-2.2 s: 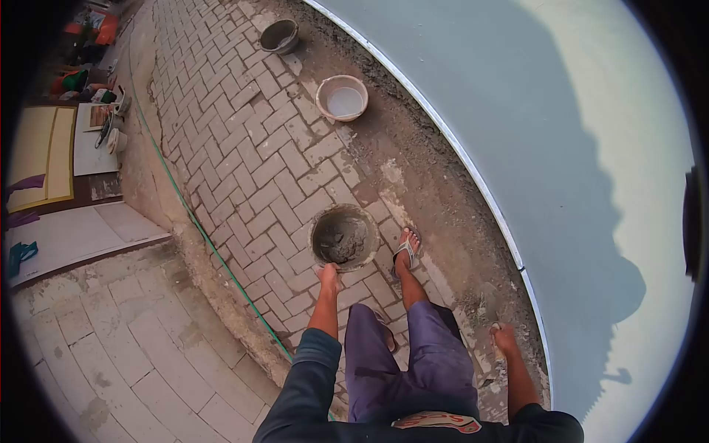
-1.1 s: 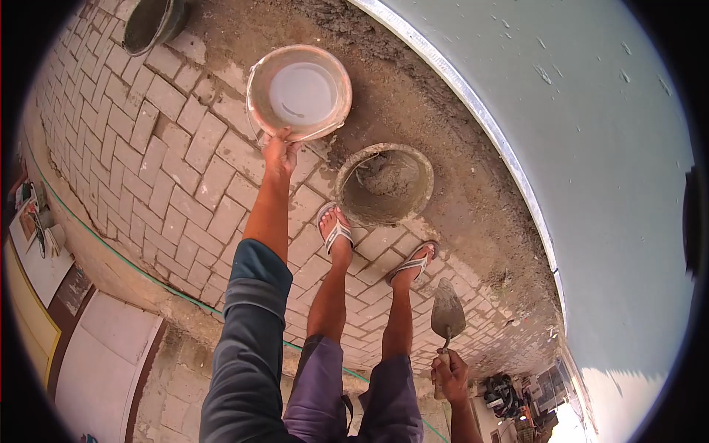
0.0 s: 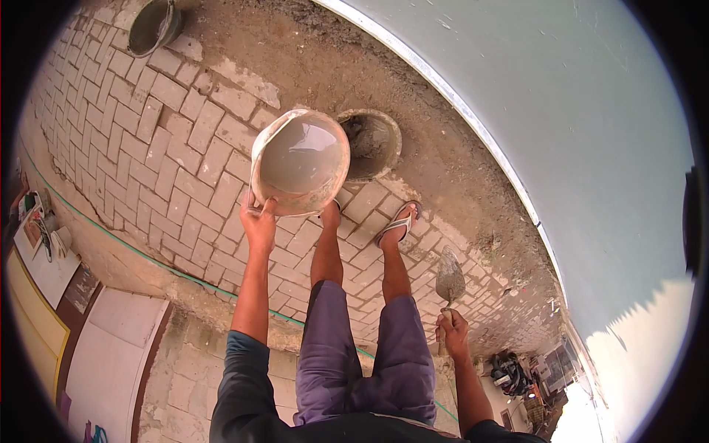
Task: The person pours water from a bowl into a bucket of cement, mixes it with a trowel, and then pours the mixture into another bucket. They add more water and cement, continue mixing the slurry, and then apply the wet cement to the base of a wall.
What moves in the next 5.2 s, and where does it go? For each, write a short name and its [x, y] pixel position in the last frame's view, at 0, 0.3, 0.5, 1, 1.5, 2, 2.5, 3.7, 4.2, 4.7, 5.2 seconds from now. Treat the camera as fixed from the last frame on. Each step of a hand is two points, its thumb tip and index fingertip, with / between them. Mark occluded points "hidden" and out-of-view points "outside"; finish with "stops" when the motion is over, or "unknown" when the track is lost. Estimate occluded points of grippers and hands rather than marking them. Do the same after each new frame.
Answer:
cement-crusted white mortar bucket: [369, 143] [369, 143] [369, 143] [369, 143] [369, 143] [369, 143] [362, 135] [385, 269] [354, 296] [382, 368] [415, 422]
pale orange water bucket: [300, 162] [311, 168] [313, 166] [292, 154] [266, 99] [272, 89] [261, 92] stops
steel trowel with wooden handle: [450, 288] [446, 292] [446, 293] [444, 288] [436, 271] [426, 241] [427, 223] [407, 256] [378, 294] [368, 375] [416, 428]
left hand: [274, 195]/[264, 178] [287, 196]/[274, 181] [287, 195]/[274, 180] [261, 187]/[252, 170] [251, 134]/[243, 122] [274, 122]/[273, 122] [345, 165]/[337, 157] [353, 294]/[348, 282] [324, 316]/[322, 296] [333, 372]/[336, 366] [393, 431]/[402, 427]
right hand: [442, 314]/[439, 310] [438, 317]/[437, 314] [438, 318]/[436, 314] [436, 312]/[434, 308] [429, 296]/[428, 293] [419, 273]/[418, 268] [423, 261]/[425, 254] [419, 279]/[425, 280] [388, 305]/[394, 303] [376, 378]/[370, 381] [400, 436]/[399, 432]

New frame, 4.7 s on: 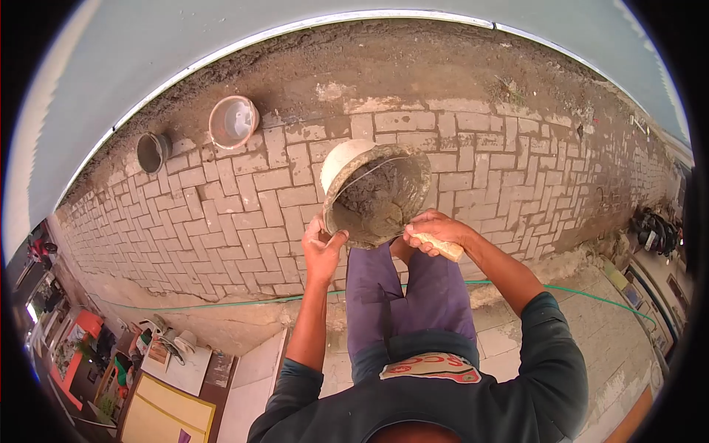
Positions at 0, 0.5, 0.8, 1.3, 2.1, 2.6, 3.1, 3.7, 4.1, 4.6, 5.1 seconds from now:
cement-crusted white mortar bucket: [374, 192] [502, 263] [541, 290] [570, 286] [604, 252] [615, 259] [630, 250] [640, 229] [646, 219] [655, 222] [652, 221]
steel trowel with wooden handle: [397, 225] [525, 287] [529, 306] [558, 304] [602, 258] [608, 270] [627, 264] [642, 244] [642, 234] [664, 241] [658, 227]
left hand: [345, 230]/[339, 218] [472, 290]/[476, 276] [528, 307]/[535, 298] [565, 296]/[573, 283] [610, 256]/[615, 244] [620, 266]/[624, 257] [635, 253]/[638, 248] [646, 227]/[646, 220] [652, 222]/[654, 217] [660, 228]/[662, 224] [656, 230]/[658, 226]
right hand: [407, 224]/[408, 235] [516, 314]/[516, 311] [522, 326]/[523, 321] [559, 314]/[551, 317] [592, 279]/[591, 276] [606, 280]/[603, 280] [624, 273]/[625, 273] [640, 257]/[638, 256] [642, 239]/[638, 242] [662, 246]/[661, 249] [655, 239]/[654, 237]

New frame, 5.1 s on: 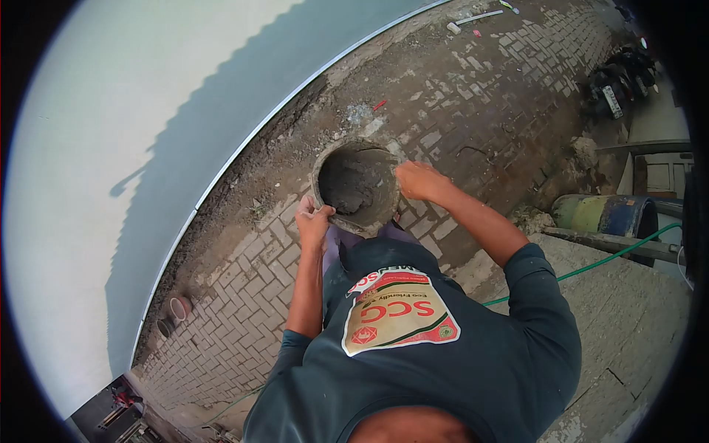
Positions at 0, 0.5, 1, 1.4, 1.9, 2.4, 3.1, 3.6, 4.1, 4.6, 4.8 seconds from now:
cement-crusted white mortar bucket: [357, 184] [280, 249] [228, 310] [189, 332] [173, 349] [182, 346] [174, 323] [172, 315] stops
dark green bucket with wire handle: [165, 327] [165, 327] [165, 327] [165, 327] [165, 327] [165, 327] [165, 327] [165, 327] [164, 328] [167, 348] [167, 343]
steel trowel with wooden handle: [382, 168] [275, 241] [210, 301] [184, 327] [163, 340] [173, 318] [178, 310] [179, 317] [182, 317] [164, 317] [162, 315]
left hand: [331, 205]/[324, 197] [268, 281]/[259, 277] [223, 328]/[219, 330] [198, 349]/[197, 353] [183, 360]/[184, 364] [190, 354]/[191, 357] [179, 328]/[181, 330] [183, 320]/[190, 322] [170, 330]/[173, 330] [171, 356]/[174, 357] [170, 353]/[174, 354]
right hand: [400, 190]/[404, 186] [303, 252]/[304, 247] [226, 300]/[226, 295] [189, 324]/[191, 317] [161, 337]/[165, 332] [174, 318]/[177, 315] [176, 313]/[179, 312] [177, 323]/[181, 324] [183, 324]/[185, 325] [166, 327]/[167, 325] [164, 324]/[165, 320]

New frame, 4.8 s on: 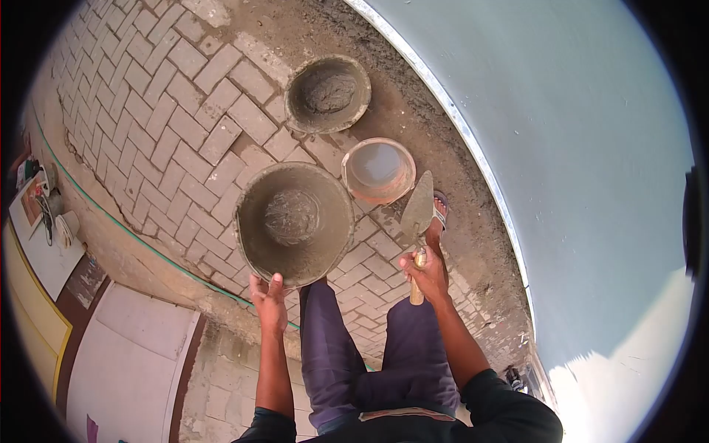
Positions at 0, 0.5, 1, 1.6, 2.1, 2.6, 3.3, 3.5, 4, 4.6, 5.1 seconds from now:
pale orange water bucket: [379, 171] [379, 171] [373, 198] [348, 298] [423, 264] [438, 228] [430, 226] [430, 226] [432, 227] [432, 232] [373, 231]
dark green bucket with wire handle: [294, 224] [437, 256] [440, 244] [383, 184] [386, 178] stops
steel trowel with wooden handle: [418, 220] [486, 220] [477, 208] [409, 140] [466, 210] [487, 212] [479, 220] [479, 219] [480, 221] [483, 223] [475, 222]
left hand: [279, 271]/[267, 259] [397, 281]/[388, 269] [351, 214]/[358, 221] [356, 318]/[361, 321] [445, 284]/[441, 294] [478, 255]/[466, 259] [465, 249]/[451, 256] [464, 248]/[450, 255] [461, 250]/[450, 254] [463, 261]/[449, 266] [406, 246]/[383, 267]
right hand: [402, 257]/[413, 254] [467, 254]/[479, 246] [464, 243]/[475, 233] [405, 173]/[416, 162] [457, 239]/[464, 235] [478, 238]/[477, 235] [464, 248]/[472, 244] [464, 248]/[471, 243] [465, 249]/[472, 246] stops

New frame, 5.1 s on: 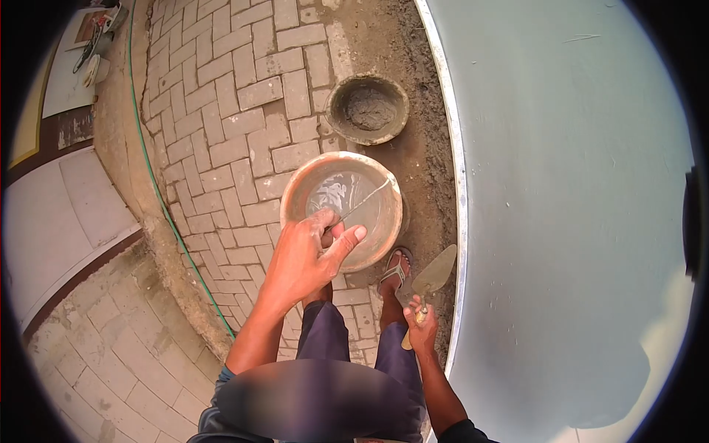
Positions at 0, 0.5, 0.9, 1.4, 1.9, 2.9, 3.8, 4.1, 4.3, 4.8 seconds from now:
pale orange water bucket: [341, 210] [327, 32] [344, 47] [350, 35] stops
dark green bucket with wire handle: [372, 210] [372, 210] [372, 210] [380, 213] [363, 179] [343, 83] [300, 96] [270, 83] [283, 71] [299, 76]
steel trowel with wooden handle: [430, 281] [382, 266] [381, 270] [408, 271] [425, 285] [422, 299] [419, 281] [408, 266] [394, 263] [385, 261]
left hand: [364, 229]/[332, 241] [346, 17]/[333, 22] [346, 14]/[342, 14] [348, 220]/[342, 210] [332, 206]/[324, 191] [335, 117]/[324, 101] [282, 127]/[271, 122] [266, 110]/[264, 110] [277, 92]/[280, 93] [345, 129]/[333, 117]
right hand: [406, 305]/[415, 304] [352, 289]/[361, 295] [353, 288]/[360, 295] [381, 289]/[387, 294] [403, 312]/[412, 316] [394, 320]/[399, 325] [394, 304]/[398, 307] [382, 291]/[387, 296] [372, 280]/[376, 286] [366, 272]/[370, 278]

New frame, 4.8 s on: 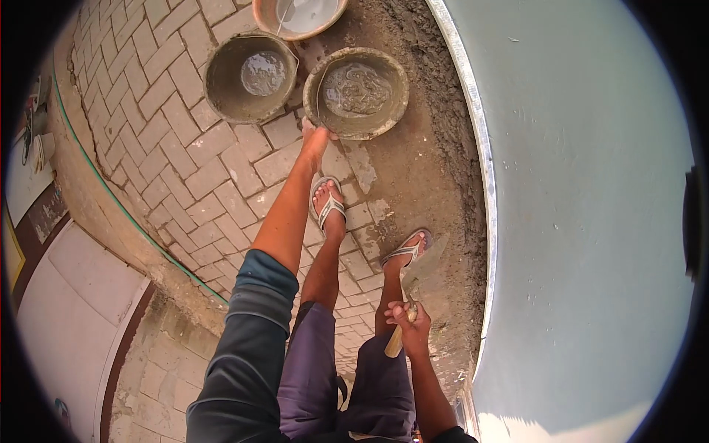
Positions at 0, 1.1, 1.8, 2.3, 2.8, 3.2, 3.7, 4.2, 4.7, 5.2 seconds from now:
cement-crusted white mortar bucket: [356, 93] [384, 272] [405, 402] [416, 426] [410, 424] [399, 423] [401, 414] [415, 416] [435, 390] [440, 368]
steel trowel with wooden handle: [414, 286] [435, 301] [416, 397] [425, 430] [418, 427] [439, 421] [425, 411] [452, 411] [456, 392] [453, 373]
left hand: [332, 129]/[312, 113] [353, 303]/[350, 285] [379, 413]/[383, 405] [396, 438]/[398, 431] [394, 433]/[395, 428] [386, 430]/[385, 425] [388, 420]/[388, 416] [405, 421]/[405, 418] [425, 396]/[426, 393] [431, 373]/[432, 370]
right hand: [396, 304]/[401, 307] [449, 326]/[452, 320] [420, 408]/[424, 403] [421, 432]/[424, 430] [415, 430]/[417, 427] [434, 424]/[433, 421] [423, 412]/[421, 412] [446, 413]/[444, 414] [453, 397]/[454, 395] [453, 378]/[455, 376]

